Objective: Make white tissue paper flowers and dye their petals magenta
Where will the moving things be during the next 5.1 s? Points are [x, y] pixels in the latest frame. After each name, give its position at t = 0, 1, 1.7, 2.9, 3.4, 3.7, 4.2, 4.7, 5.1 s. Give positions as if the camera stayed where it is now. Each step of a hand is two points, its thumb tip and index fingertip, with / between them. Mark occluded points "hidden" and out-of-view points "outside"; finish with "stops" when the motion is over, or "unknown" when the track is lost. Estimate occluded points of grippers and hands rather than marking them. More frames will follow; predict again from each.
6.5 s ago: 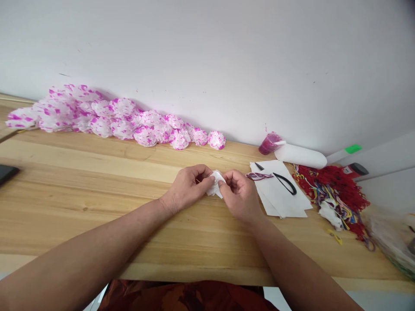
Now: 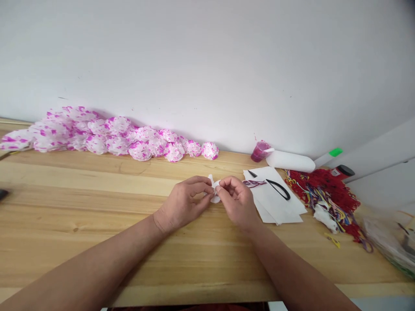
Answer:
left hand: [213, 194]/[216, 196] [211, 192]/[206, 196] [209, 190]/[205, 194] [210, 191]/[209, 197] [210, 193]/[210, 197] [210, 193]/[212, 196] [213, 192]/[213, 196] [211, 194]/[208, 199] [209, 192]/[209, 197]

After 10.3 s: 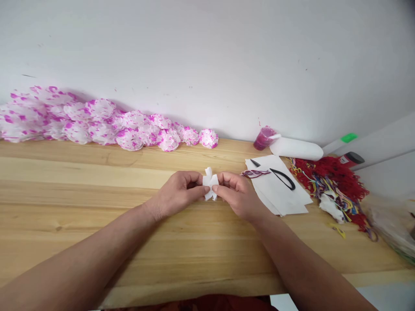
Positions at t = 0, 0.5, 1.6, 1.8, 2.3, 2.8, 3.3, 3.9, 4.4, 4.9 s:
white tissue paper flower: [210, 183] [210, 182] [210, 185] [210, 185] [209, 181] [211, 183] [215, 185] [215, 173] [212, 180] [210, 181]
left hand: [210, 189]/[203, 197] [210, 186]/[208, 195] [207, 186]/[209, 196] [208, 184]/[209, 195] [208, 174]/[205, 188] [210, 177]/[204, 185] [212, 179]/[207, 184] [214, 183]/[210, 183] [210, 175]/[205, 189] [216, 183]/[208, 187]
right hand: [213, 187]/[214, 191] [213, 183]/[216, 189] [213, 184]/[219, 193] [213, 184]/[218, 192] [212, 184]/[215, 190] [214, 179]/[214, 180] [220, 171]/[220, 184] [219, 175]/[219, 173] [221, 174]/[224, 170] [216, 179]/[217, 179]

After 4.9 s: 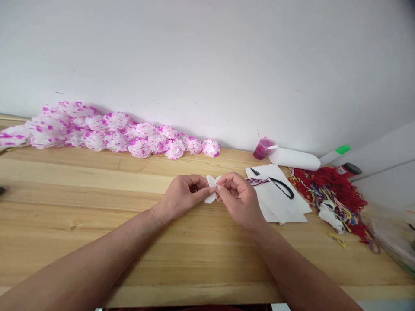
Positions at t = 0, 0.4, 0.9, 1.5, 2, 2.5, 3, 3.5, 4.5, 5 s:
left hand: [217, 189]/[210, 193] [213, 185]/[208, 193] [209, 189]/[205, 195] [209, 187]/[205, 200] [210, 186]/[207, 198] [208, 186]/[207, 198] [209, 186]/[207, 198] [210, 191]/[207, 199] stops
right hand: [218, 186]/[219, 186] [217, 186]/[217, 186] [217, 186]/[217, 187] [217, 190]/[213, 190] [214, 191]/[211, 190] stops

